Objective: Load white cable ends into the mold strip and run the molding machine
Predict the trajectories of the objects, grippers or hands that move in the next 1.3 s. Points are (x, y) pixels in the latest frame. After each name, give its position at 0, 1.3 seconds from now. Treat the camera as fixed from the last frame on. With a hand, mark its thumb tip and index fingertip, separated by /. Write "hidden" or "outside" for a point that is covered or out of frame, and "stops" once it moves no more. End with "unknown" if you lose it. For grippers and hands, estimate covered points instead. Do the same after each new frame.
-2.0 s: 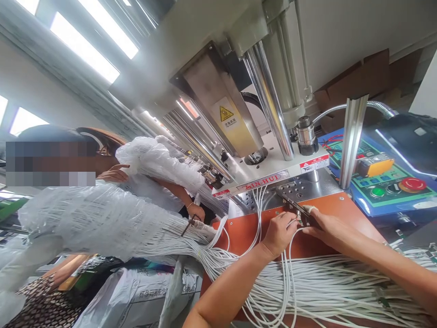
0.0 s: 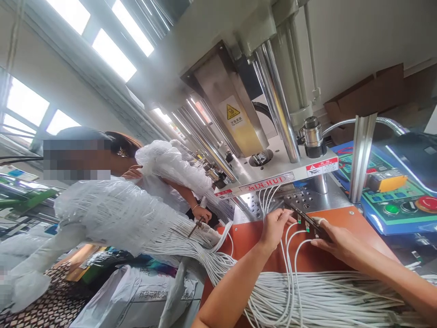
left hand: (290, 212)/(292, 211) (287, 218)/(292, 221)

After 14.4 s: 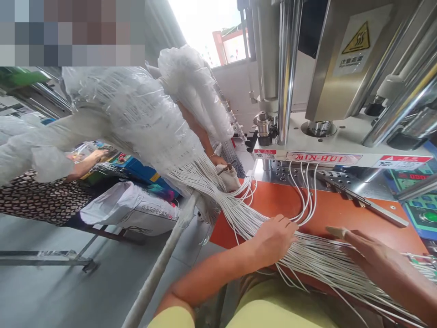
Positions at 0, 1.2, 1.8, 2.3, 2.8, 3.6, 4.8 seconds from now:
metal mold strip: (365, 201) (365, 201) (365, 201) (365, 201) (350, 188) (352, 209) (355, 206)
bunch of white cables with green connectors: (311, 237) (314, 219) (318, 263) (304, 256) (306, 249) (304, 232) (313, 240)
left hand: (297, 241)/(296, 234) (301, 220)/(298, 225) (285, 280)/(288, 272) (335, 236)/(329, 242) (331, 228)/(324, 222) (336, 209)/(330, 219) (364, 232)/(345, 231)
right hand: (345, 248)/(331, 237) (339, 236)/(354, 247) (375, 246)/(398, 265) (371, 217)/(355, 189) (359, 213)/(348, 194) (357, 230)/(354, 228) (354, 225)/(346, 220)

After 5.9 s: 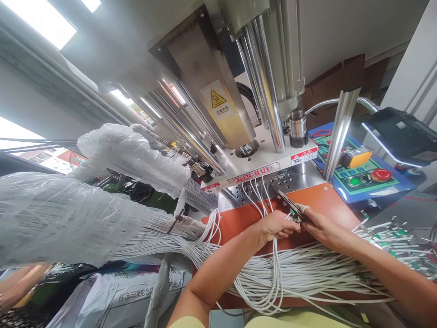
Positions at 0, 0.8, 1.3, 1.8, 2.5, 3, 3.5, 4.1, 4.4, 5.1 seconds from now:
bunch of white cables with green connectors: (277, 255) (278, 253) (277, 253) (270, 249) (277, 250) (280, 248) (280, 250) (278, 246) (272, 247) (274, 246)
left hand: (307, 231)/(294, 230) (305, 227)/(298, 228) (297, 219)/(292, 224) (280, 209)/(277, 212) (289, 215)/(289, 222) (295, 218)/(292, 225) (291, 218)/(290, 226) (286, 209)/(288, 215) (273, 198)/(278, 204) (285, 212)/(285, 216)
right hand: (302, 224)/(298, 220) (303, 222)/(295, 210) (298, 229)/(298, 220) (298, 227)/(304, 223) (299, 228)/(301, 220) stops

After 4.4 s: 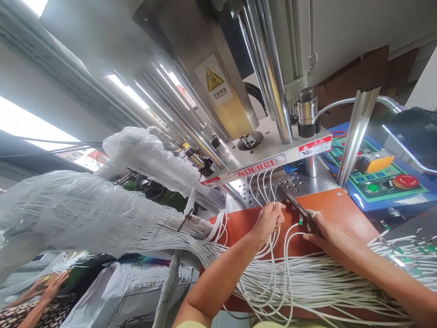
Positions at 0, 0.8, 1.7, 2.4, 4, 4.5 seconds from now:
bunch of white cables with green connectors: (263, 190) (263, 190) (263, 190) (263, 190) (263, 190) (231, 197)
bunch of white cables with green connectors: (279, 251) (281, 251) (284, 252) (279, 247) (278, 246) (280, 229)
left hand: (281, 202)/(286, 207) (294, 217)/(294, 221) (294, 213)/(294, 217) (279, 199)/(284, 204) (289, 210)/(291, 206) (256, 188)/(256, 191)
right hand: (307, 232)/(307, 221) (308, 232)/(310, 223) (307, 232)/(310, 224) (309, 232)/(313, 228) (316, 225)/(311, 206) unknown

